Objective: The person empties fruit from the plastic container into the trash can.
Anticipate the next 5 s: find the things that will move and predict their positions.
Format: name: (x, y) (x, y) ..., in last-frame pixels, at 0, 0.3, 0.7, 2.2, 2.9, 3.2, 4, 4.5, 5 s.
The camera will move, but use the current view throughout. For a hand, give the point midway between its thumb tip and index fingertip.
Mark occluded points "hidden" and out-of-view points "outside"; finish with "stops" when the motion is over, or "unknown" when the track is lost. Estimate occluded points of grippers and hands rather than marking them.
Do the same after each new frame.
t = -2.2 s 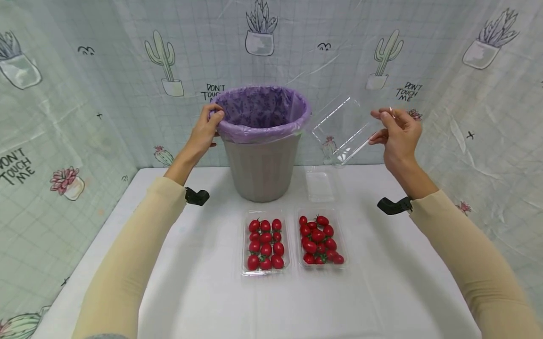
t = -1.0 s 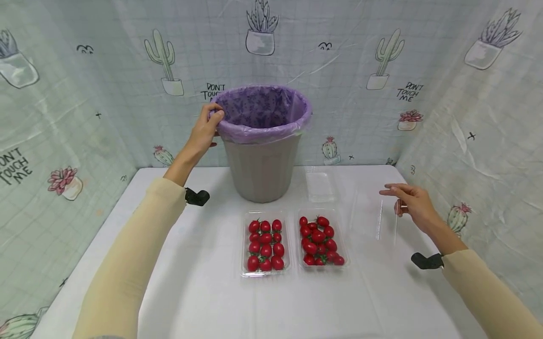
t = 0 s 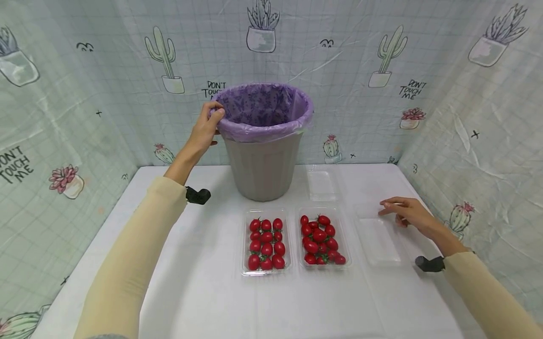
right hand: (383, 206) (390, 202) (396, 199) (374, 206) (338, 204) (333, 204) (333, 207) stops

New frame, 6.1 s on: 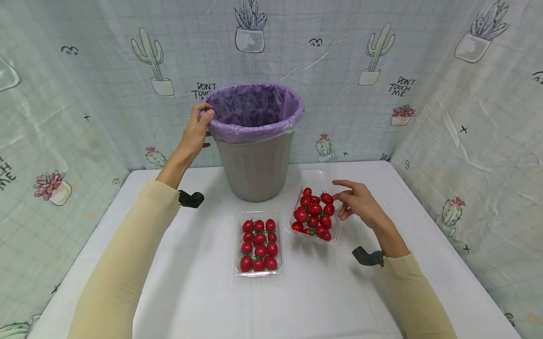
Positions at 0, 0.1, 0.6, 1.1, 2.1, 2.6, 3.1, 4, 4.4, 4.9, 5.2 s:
large clear plastic tray: (314, 214) (314, 212) (317, 207) (318, 193) (328, 127) (292, 97) (273, 97) (260, 85) (260, 77) stops
bunch of red cherry tomatoes: (314, 215) (313, 213) (316, 208) (317, 193) (327, 127) (293, 100) (274, 94) (260, 88) (260, 82) stops
right hand: (335, 189) (335, 188) (339, 183) (341, 165) (350, 93) (322, 75) (304, 70) (290, 79) (291, 76) stops

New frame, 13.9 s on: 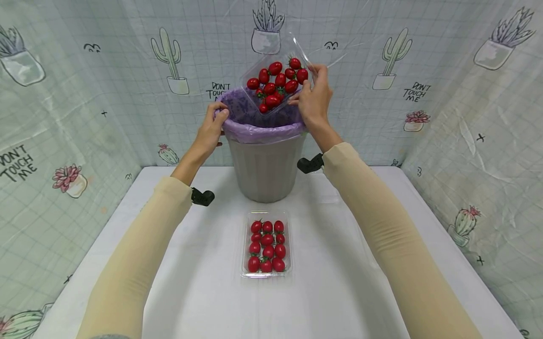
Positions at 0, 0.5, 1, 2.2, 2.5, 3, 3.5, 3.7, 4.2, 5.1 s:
bunch of red cherry tomatoes: (277, 84) (276, 84) (270, 103) hidden hidden hidden hidden hidden hidden hidden
right hand: (305, 72) (304, 72) (305, 72) (305, 71) (305, 71) (305, 70) (304, 69) (305, 69) (308, 68) (316, 69)

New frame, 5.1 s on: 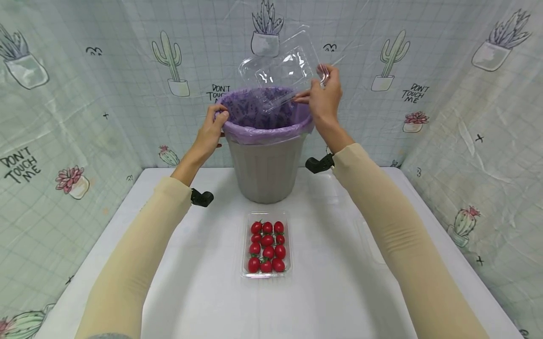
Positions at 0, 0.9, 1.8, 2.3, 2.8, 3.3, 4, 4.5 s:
large clear plastic tray: (282, 70) (298, 69) (318, 82) (325, 100) (327, 131) (330, 172) (325, 219) (323, 237)
right hand: (314, 71) (333, 72) (352, 83) (359, 97) (361, 119) (356, 151) (337, 195) (333, 210)

